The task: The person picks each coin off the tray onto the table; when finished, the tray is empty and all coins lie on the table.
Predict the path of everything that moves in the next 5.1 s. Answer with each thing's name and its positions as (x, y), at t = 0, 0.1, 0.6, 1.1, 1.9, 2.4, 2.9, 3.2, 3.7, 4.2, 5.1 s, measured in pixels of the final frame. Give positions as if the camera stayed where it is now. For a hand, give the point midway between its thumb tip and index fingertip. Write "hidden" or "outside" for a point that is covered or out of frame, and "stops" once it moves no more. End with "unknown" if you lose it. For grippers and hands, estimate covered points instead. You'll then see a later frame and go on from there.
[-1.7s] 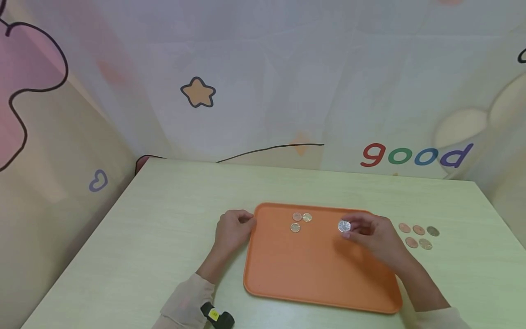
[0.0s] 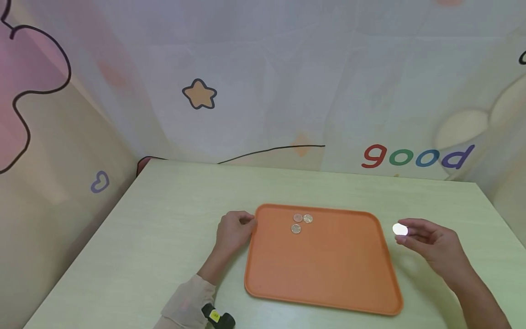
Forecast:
silver coin: (400, 229) (404, 229) (436, 233) (462, 237) (442, 258) (440, 256) (443, 246) stops
right hand: (390, 227) (395, 228) (423, 229) (449, 232) (450, 242) (432, 249) (435, 240) (434, 240) (436, 238) (392, 238) (302, 227)

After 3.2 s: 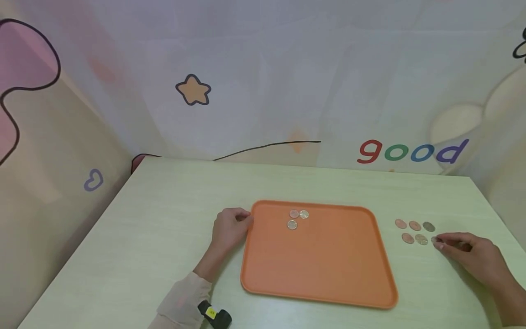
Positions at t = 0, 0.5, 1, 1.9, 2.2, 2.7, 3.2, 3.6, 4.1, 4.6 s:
right hand: (429, 235) (430, 232) (388, 233) (299, 223) (291, 221) stops

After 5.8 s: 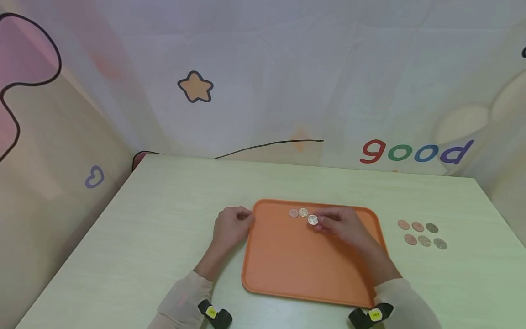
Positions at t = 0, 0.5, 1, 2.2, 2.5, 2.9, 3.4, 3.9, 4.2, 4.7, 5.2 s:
silver coin: (312, 219) (318, 220) (324, 219) (353, 220) (370, 223) (385, 229) (402, 236) (414, 245) (418, 251) (417, 255) (415, 254)
right hand: (314, 213) (320, 213) (326, 213) (352, 214) (370, 217) (385, 223) (399, 230) (409, 239) (415, 244) (414, 249) (415, 249)

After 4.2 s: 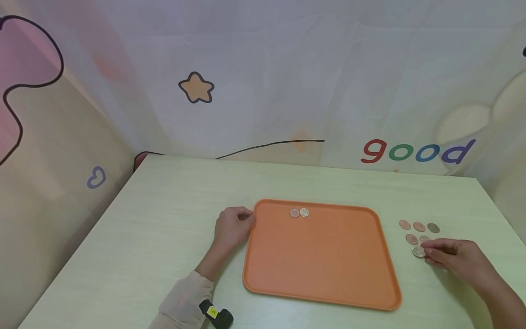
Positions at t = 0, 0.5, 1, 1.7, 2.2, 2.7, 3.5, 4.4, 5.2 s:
right hand: (416, 243) (415, 249) (416, 248) (416, 246) (411, 241) (390, 241) (342, 232) (313, 215) (303, 209)

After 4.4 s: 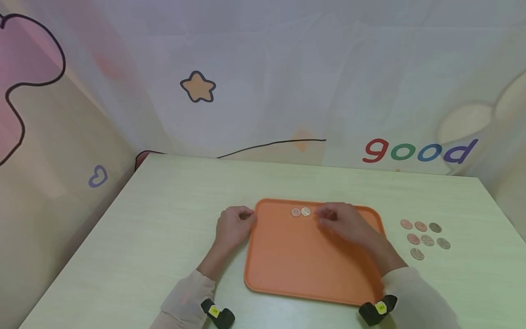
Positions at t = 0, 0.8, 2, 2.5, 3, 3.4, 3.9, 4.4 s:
shiny pale gold coin: (306, 211) (304, 212) (309, 217) (309, 218) (309, 220) (311, 218) (313, 219) (317, 219)
right hand: (315, 215) (305, 209) (307, 214) (307, 214) (309, 214) (312, 213) (314, 212) (317, 213)

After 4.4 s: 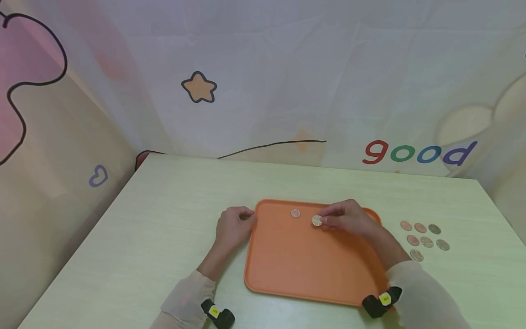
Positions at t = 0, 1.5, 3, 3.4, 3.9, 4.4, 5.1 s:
shiny pale gold coin: (316, 220) (334, 218) (381, 220) (400, 223) (432, 238) (438, 254) (436, 256)
right hand: (317, 214) (334, 211) (378, 215) (397, 220) (429, 234) (432, 247) (429, 250)

